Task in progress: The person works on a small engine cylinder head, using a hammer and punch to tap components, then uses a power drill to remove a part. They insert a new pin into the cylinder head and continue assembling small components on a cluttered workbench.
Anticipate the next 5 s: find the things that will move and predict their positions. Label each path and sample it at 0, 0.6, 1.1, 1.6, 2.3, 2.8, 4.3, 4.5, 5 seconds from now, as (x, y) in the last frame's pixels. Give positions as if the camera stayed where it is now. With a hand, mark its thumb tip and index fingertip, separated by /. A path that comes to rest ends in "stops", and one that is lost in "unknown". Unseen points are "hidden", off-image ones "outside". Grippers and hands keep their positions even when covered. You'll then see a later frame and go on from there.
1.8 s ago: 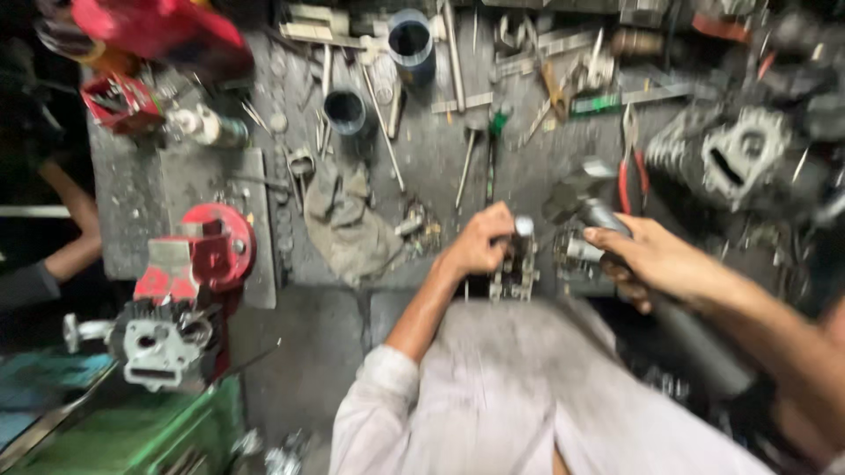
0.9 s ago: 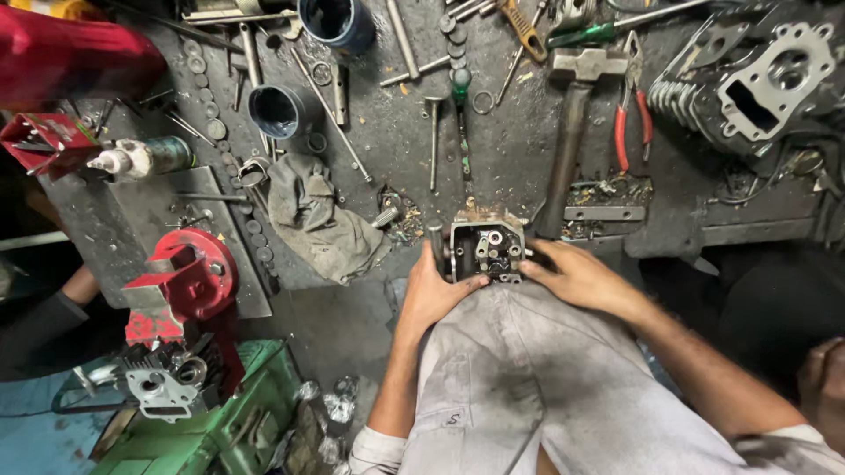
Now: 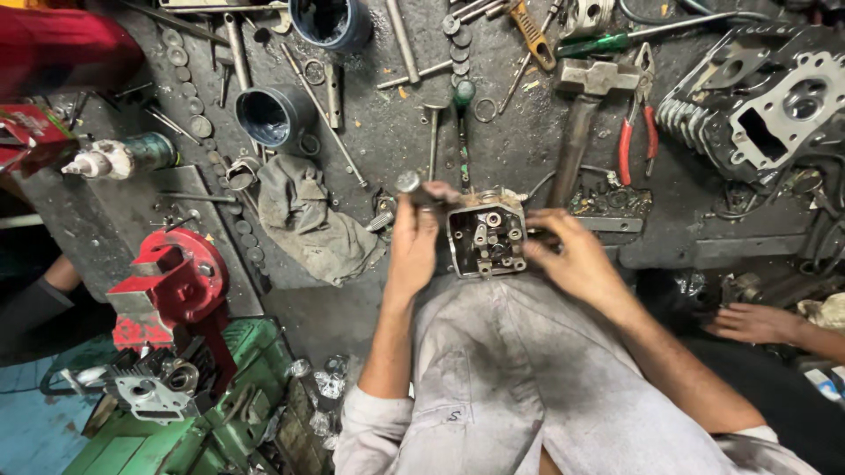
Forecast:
steel hammer: (581, 121) (582, 127) (679, 149) (641, 158) (581, 248) (698, 232) (619, 255) (691, 244) (624, 264)
steel punch: (416, 189) (502, 208) (506, 212) (507, 213) (519, 218) (515, 210) (510, 223) (520, 220) (518, 219)
small cylinder head with attached hose: (487, 237) (503, 245) stops
left hand: (437, 204)/(444, 191) (490, 218)/(511, 194) (485, 215)/(521, 197) (486, 225)/(512, 207) (495, 235)/(521, 218) (516, 235)/(512, 205) (514, 243)/(512, 216) (504, 235)/(518, 221) (501, 236)/(521, 221)
right hand: (524, 246)/(529, 219) (556, 138)/(610, 111) (637, 182)/(667, 135) (558, 254)/(574, 240) (596, 287)/(599, 256) (791, 290)/(771, 245) (586, 280)/(592, 268) (662, 284)/(654, 235) (580, 280)/(583, 275)

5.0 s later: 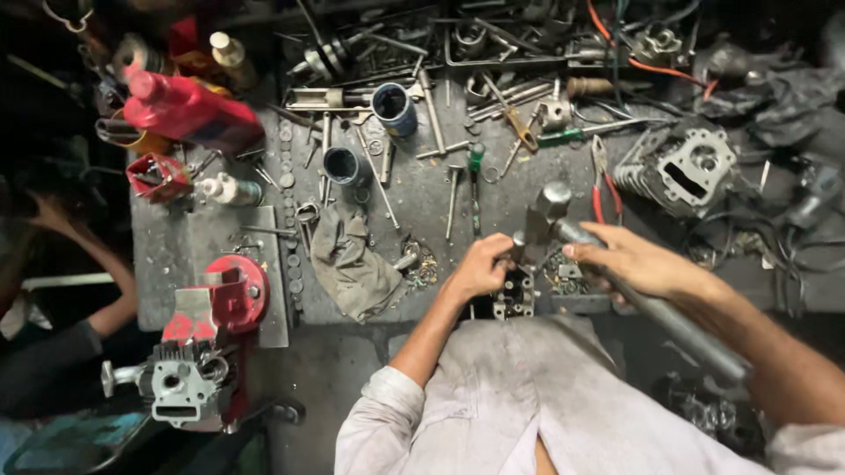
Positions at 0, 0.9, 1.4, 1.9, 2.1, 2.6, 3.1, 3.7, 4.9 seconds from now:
steel hammer: (601, 257) (653, 198) (624, 221) (589, 263) (639, 207) (598, 262) (627, 242) (675, 169) (622, 211)
left hand: (505, 259)/(520, 244) (510, 256)/(514, 242) (513, 253)/(514, 235) (505, 253)/(514, 244) (518, 258)/(515, 242) (515, 257)/(513, 244) (511, 253)/(521, 242) (529, 260)/(517, 243) (527, 264)/(515, 245)
right hand: (563, 247)/(567, 255) (624, 195)/(624, 188) (596, 238)/(596, 228) (542, 245)/(549, 248) (613, 201)/(602, 194) (564, 247)/(572, 259) (576, 229)/(581, 232) (623, 192)/(611, 184) (595, 214)/(594, 216)

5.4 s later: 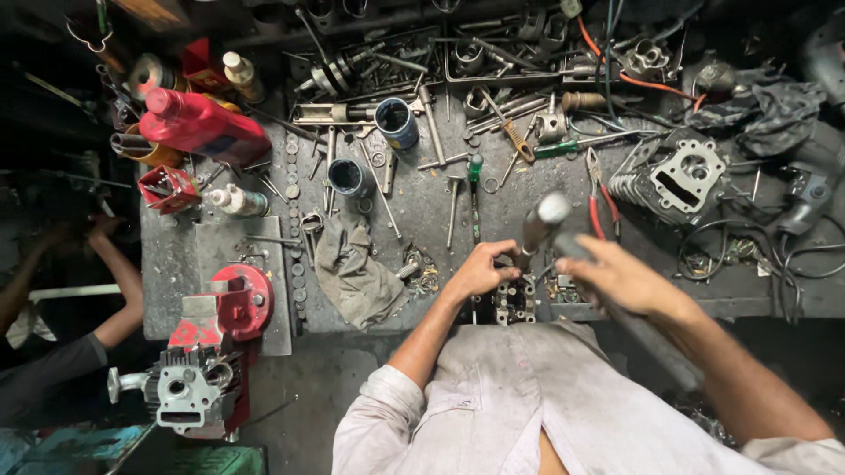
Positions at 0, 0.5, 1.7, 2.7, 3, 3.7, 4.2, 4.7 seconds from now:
steel hammer: (588, 264) (590, 255) (567, 212) stops
steel punch: (523, 256) (526, 256) (516, 256) (531, 159) stops
small cylinder head with attached hose: (508, 300) (508, 300) (514, 294) (510, 289) (492, 311) (418, 270) (399, 326) (472, 251)
left hand: (518, 275)/(519, 258) (518, 277)/(519, 263) (538, 318)/(499, 261) (527, 325)/(468, 267) (524, 352)/(428, 330) (371, 276)/(385, 239) (361, 327)/(374, 288) (474, 255)/(476, 218)
right hand: (564, 263)/(567, 267) (571, 264)/(576, 271) (525, 227)/(533, 253) (524, 322)/(546, 269) (523, 361)/(603, 354) (545, 275)/(538, 264) (515, 238)/(524, 221) (507, 249)/(511, 237)

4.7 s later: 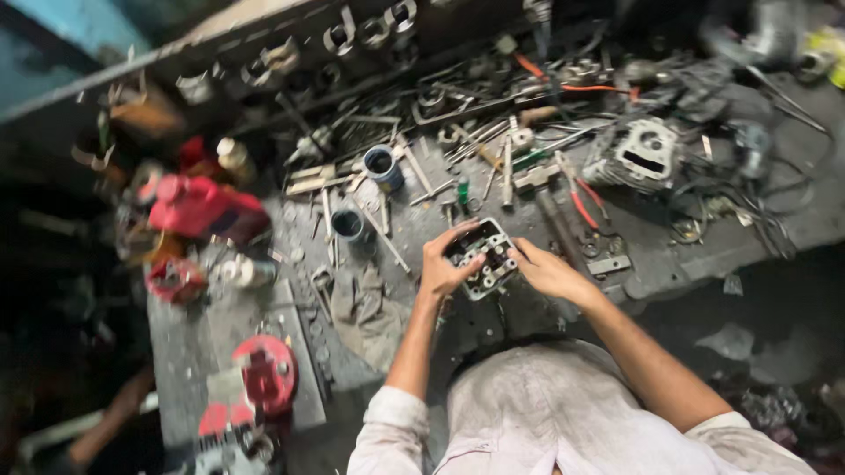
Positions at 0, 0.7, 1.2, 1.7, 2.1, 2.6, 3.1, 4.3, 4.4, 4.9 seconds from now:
small cylinder head with attached hose: (481, 259) (514, 241) (514, 241) (514, 236) (507, 232) (485, 232) (481, 231) (493, 277) (500, 282) (508, 260)
gray power drill with socket bit: hidden hidden (739, 12) outside (831, 45) (636, 246) (602, 240) (706, 239) (704, 239) (651, 272)
left hand: (483, 258)/(476, 225) (523, 263)/(508, 223) (519, 269)/(482, 244) (537, 294)/(488, 284) (535, 248)/(471, 238) (446, 234)/(434, 219) (440, 215)/(456, 193) (499, 290)/(453, 289) (528, 310)/(461, 292) (535, 266)/(470, 256)
right hand: (511, 251)/(511, 242) (561, 281)/(557, 268) (697, 51)/(733, 30) outside outside (706, 281)/(662, 237) (668, 269)/(611, 219) (780, 290)/(738, 263) (776, 292)/(731, 261) (739, 310)/(678, 256)

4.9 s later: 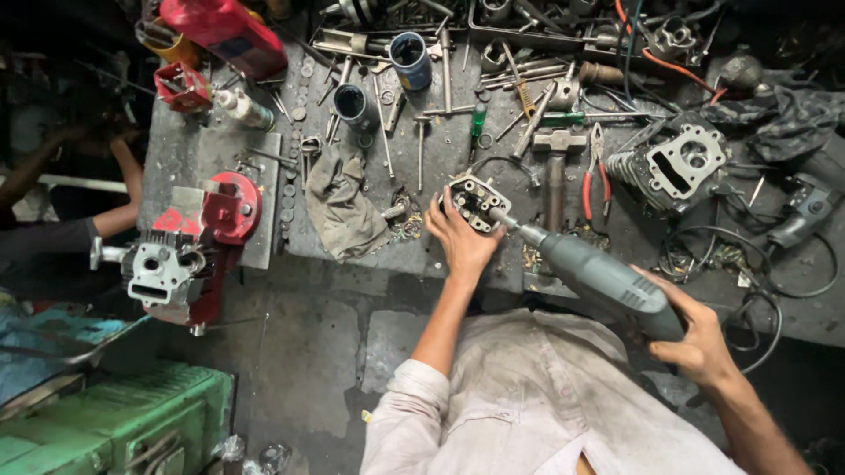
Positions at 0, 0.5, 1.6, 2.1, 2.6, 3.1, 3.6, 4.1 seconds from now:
small cylinder head with attached hose: (477, 205) (469, 205) (470, 201) (474, 201) (467, 204) (446, 198) (450, 190) (451, 186)
gray power drill with socket bit: (605, 280) (575, 271) (561, 268) (669, 304) (657, 295) (653, 282) outside outside
left hand: (505, 224)/(445, 184) (460, 168)/(466, 154) (471, 160)/(490, 159) (473, 251)/(466, 231) (434, 199)/(438, 197) (417, 189)/(409, 181) (476, 207)/(402, 176) (476, 202)/(398, 173)
right hand: (658, 350)/(639, 277) (614, 331)/(597, 253) (605, 320)/(586, 242) (692, 375)/(695, 323) (688, 368)/(686, 310) (687, 353)/(678, 300) outside outside

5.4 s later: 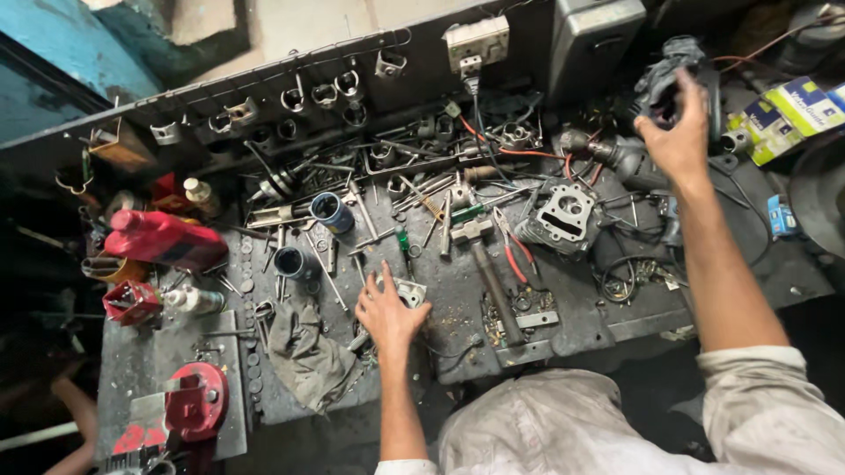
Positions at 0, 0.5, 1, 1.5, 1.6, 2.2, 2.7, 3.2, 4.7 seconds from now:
dark gray rag: (671, 73) (660, 83) (650, 92) (650, 92) (650, 92) hidden hidden hidden hidden
dark gray corded drill: (640, 169) (640, 169) (640, 169) (640, 169) (640, 169) (654, 179) (654, 182) (643, 170) (644, 184)
left hand: (427, 308)/(381, 264) (428, 305)/(374, 264) (426, 307)/(381, 268) (426, 298)/(390, 265) (426, 297)/(388, 263) (435, 289)/(415, 268) (525, 340)/(521, 319) (441, 326)/(384, 318) (393, 296)/(373, 276)
right hand: (644, 124)/(679, 78) (567, 158)/(560, 130) (537, 274)/(527, 254) (637, 273)/(624, 257) (651, 270)/(639, 253) (680, 228)/(686, 222) (680, 195)/(659, 202) (685, 195)/(677, 191) (560, 276)/(560, 264)

